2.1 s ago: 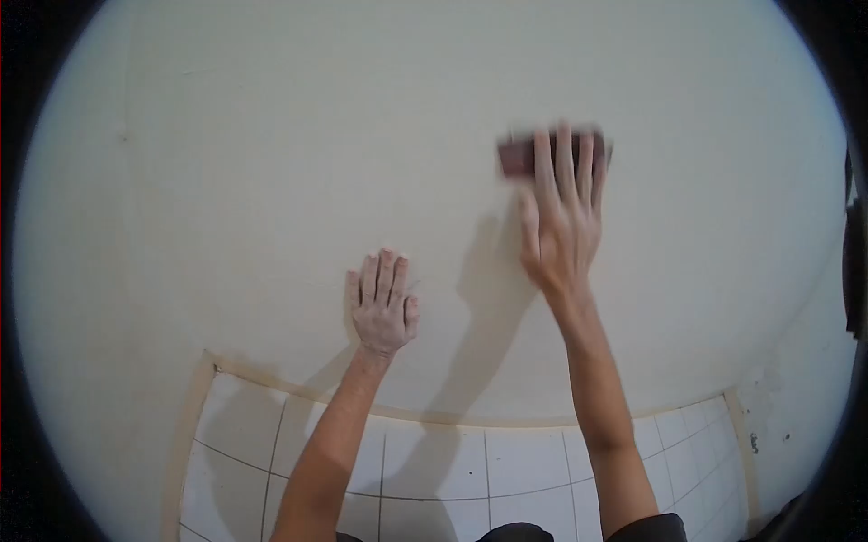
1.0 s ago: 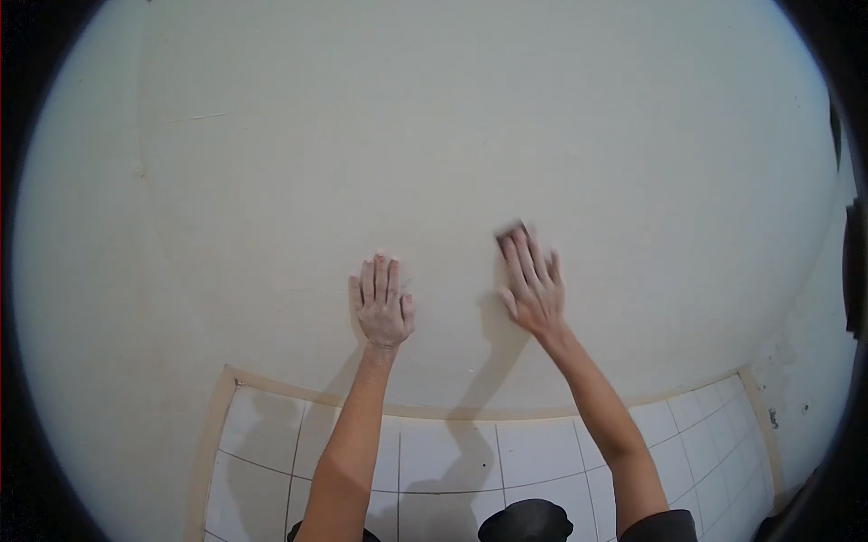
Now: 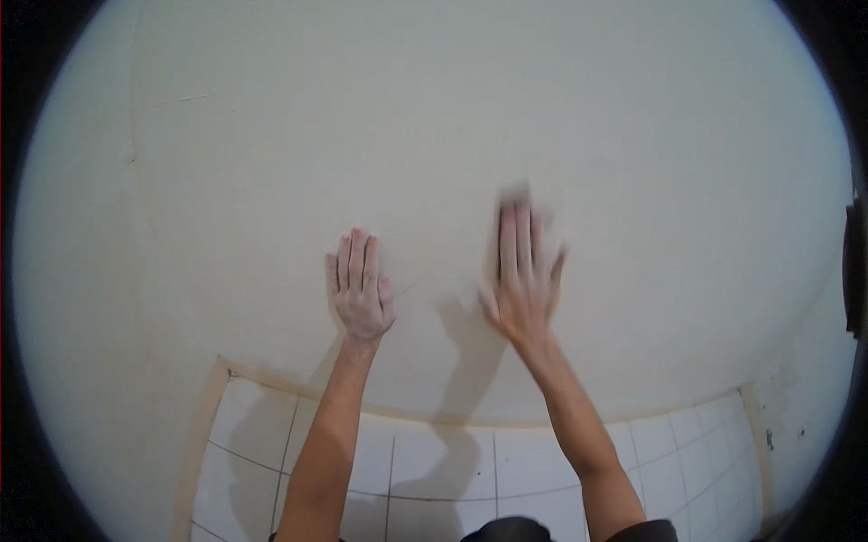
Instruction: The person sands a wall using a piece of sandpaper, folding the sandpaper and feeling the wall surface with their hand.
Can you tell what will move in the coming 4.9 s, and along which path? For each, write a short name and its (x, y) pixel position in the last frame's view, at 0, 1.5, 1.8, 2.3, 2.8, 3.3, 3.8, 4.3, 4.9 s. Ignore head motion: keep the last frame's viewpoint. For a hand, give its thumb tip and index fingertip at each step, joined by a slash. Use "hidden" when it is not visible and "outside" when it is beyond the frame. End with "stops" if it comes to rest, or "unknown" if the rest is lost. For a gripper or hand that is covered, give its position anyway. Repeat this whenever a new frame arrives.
folded dark red sandpaper: (514, 207) (628, 161) (449, 193) (620, 82) (491, 317) (419, 212) (481, 291) (515, 337) (576, 268)
right hand: (471, 272)/(506, 214) (609, 194)/(632, 150) (440, 251)/(441, 192) (589, 108)/(630, 74) (497, 346)/(491, 311) (433, 260)/(408, 218) (631, 87)/(654, 63) (525, 360)/(519, 329) (555, 289)/(580, 255)

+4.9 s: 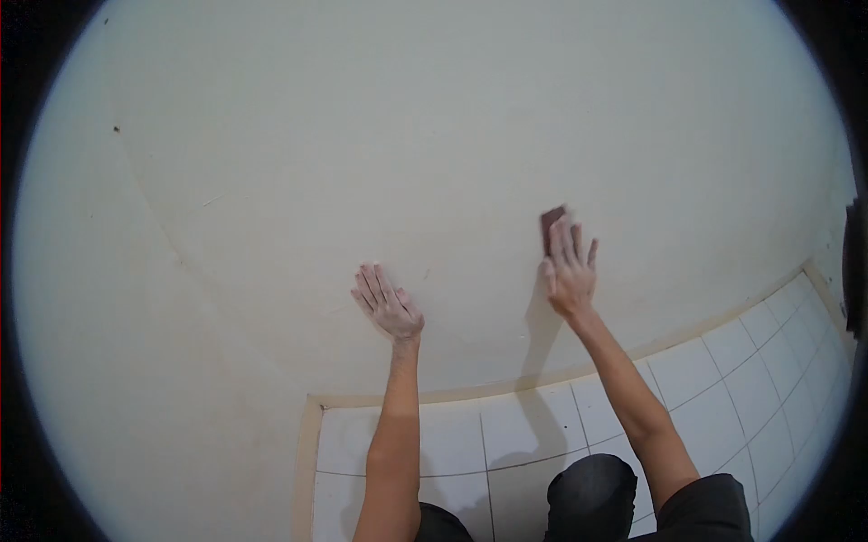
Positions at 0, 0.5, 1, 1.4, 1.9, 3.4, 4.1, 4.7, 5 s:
folded dark red sandpaper: (555, 229) (448, 259) (502, 101) (534, 288) (397, 204) (496, 233) (362, 206) (383, 160) (382, 202)
left hand: (397, 289)/(374, 263) (397, 288)/(374, 263) (396, 288)/(373, 264) (397, 288)/(373, 264) (397, 288)/(373, 264) (403, 250)/(411, 230) (370, 233)/(362, 199) (419, 193)/(398, 152) (401, 235)/(396, 199)
right hand: (544, 253)/(552, 217) (476, 287)/(445, 260) (486, 150)/(498, 94) (539, 308)/(524, 287) (429, 237)/(389, 209) (515, 249)/(514, 209) (521, 229)/(520, 182) (524, 245)/(514, 209) (525, 247)/(515, 211)

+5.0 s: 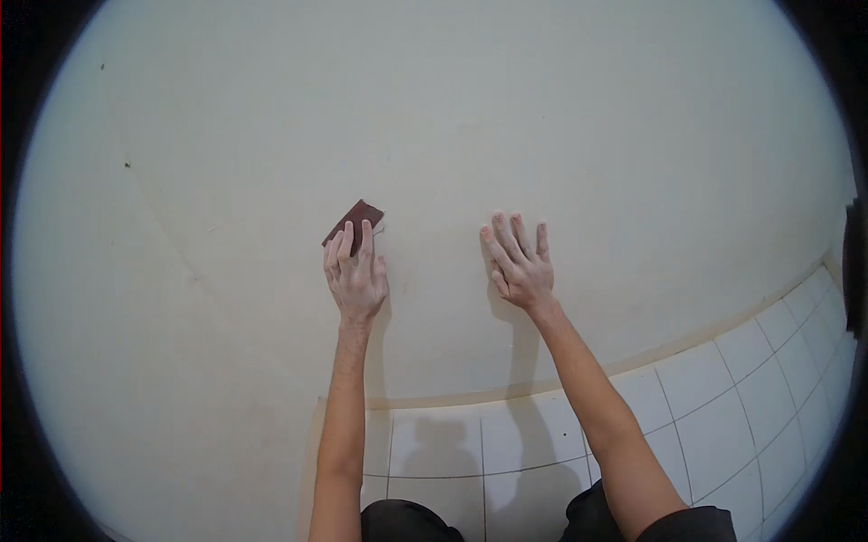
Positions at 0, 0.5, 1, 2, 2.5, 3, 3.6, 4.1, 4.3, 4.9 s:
folded dark red sandpaper: (354, 226) (367, 223) (377, 243) (425, 317) (315, 201) (412, 269) (401, 310) (300, 131) (333, 245) (314, 119)
left hand: (375, 255)/(365, 224) (390, 257)/(375, 219) (409, 284)/(380, 243) (439, 348)/(432, 311) (351, 230)/(313, 197) (451, 301)/(413, 268) (438, 333)/(405, 307) (338, 152)/(298, 120) (374, 266)/(334, 241) (351, 153)/(317, 113)
right hand: (497, 261)/(483, 226) (495, 263)/(484, 228) (496, 263)/(486, 228) (497, 279)/(486, 246) stops

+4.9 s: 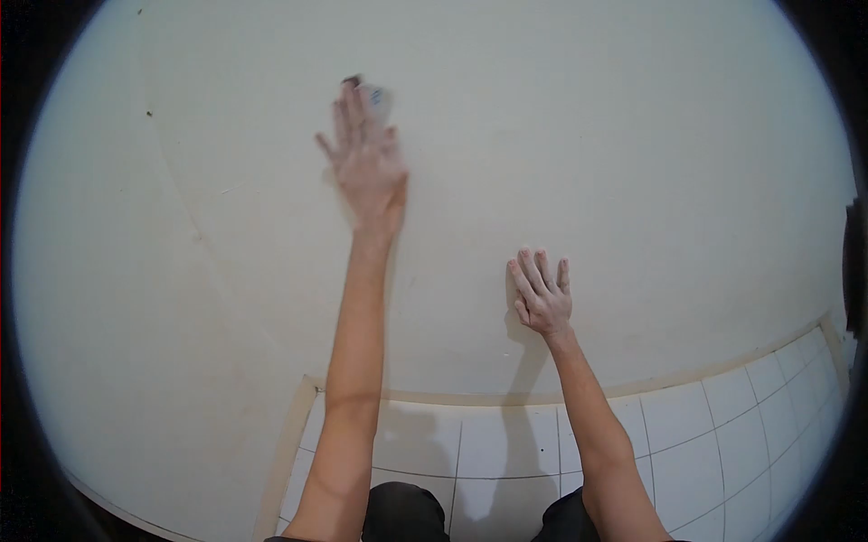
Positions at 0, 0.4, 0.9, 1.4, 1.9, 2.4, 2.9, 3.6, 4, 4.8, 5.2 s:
folded dark red sandpaper: (364, 100) (458, 309) (338, 184) (428, 157) (430, 291) (335, 246) (359, 134) (429, 137) (422, 299) (465, 313) (326, 129)
left hand: (396, 142)/(368, 95) (461, 340)/(475, 309) (374, 216)/(339, 178) (436, 200)/(433, 150) (447, 325)/(443, 288) (376, 267)/(343, 237) (409, 171)/(369, 128) (456, 186)/(443, 132) (445, 332)/(434, 298) (463, 348)/(478, 317) (365, 165)/(340, 125)
right hand: (517, 291)/(511, 258) (520, 289)/(516, 255) (530, 288)/(526, 255) (532, 290)/(530, 255) (530, 289)/(527, 253) (531, 290)/(528, 254) (531, 291)/(531, 255) stops

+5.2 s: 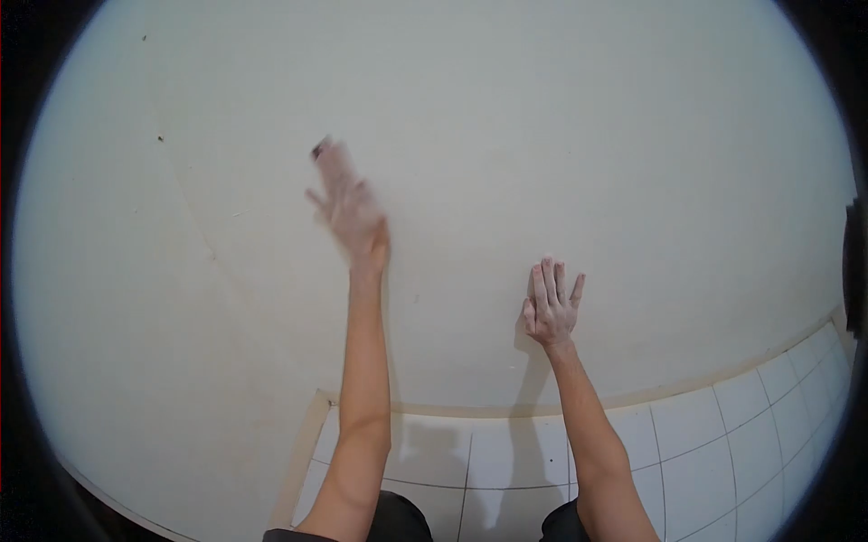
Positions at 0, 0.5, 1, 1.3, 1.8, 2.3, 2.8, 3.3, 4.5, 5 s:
folded dark red sandpaper: (328, 156) (464, 278) (419, 320) (462, 199) (384, 321) (373, 136) (454, 286) (351, 277) (447, 217) (429, 323)
left hand: (366, 188)/(342, 151) (479, 313)/(474, 274) (453, 334)/(426, 309) (483, 251)/(471, 200) (425, 337)/(390, 314) (424, 175)/(390, 128) (483, 319)/(469, 279) (388, 288)/(357, 264) (474, 258)/(460, 211) (465, 341)/(439, 312)

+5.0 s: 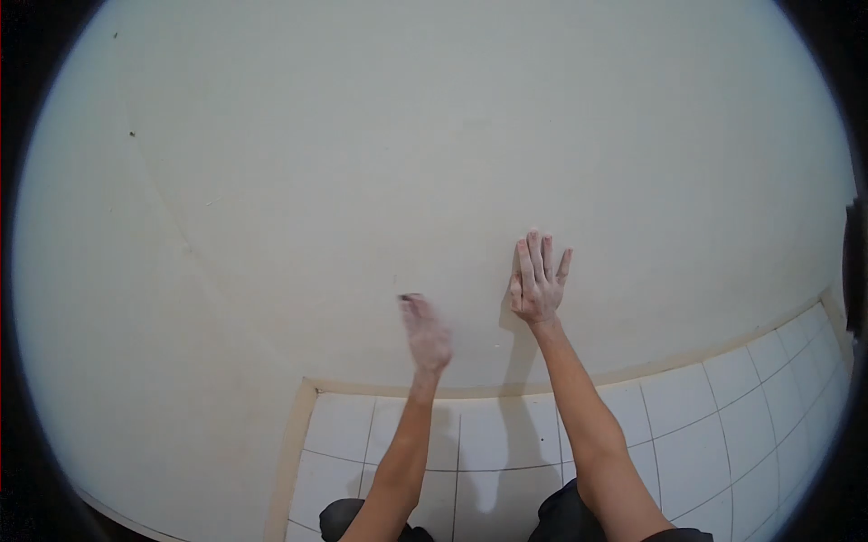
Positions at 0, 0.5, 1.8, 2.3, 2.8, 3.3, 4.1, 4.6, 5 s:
folded dark red sandpaper: (411, 305) (318, 141) (435, 192) (366, 269) (346, 101) (426, 300) (434, 318) (307, 109) (422, 327)
left hand: (449, 322)/(421, 293) (360, 162)/(330, 125) (472, 235)/(452, 181) (402, 283)/(369, 259) (395, 130)/(356, 85) (462, 320)/(440, 289) (466, 337)/(450, 307) (362, 103)/(318, 71) (452, 335)/(430, 315)

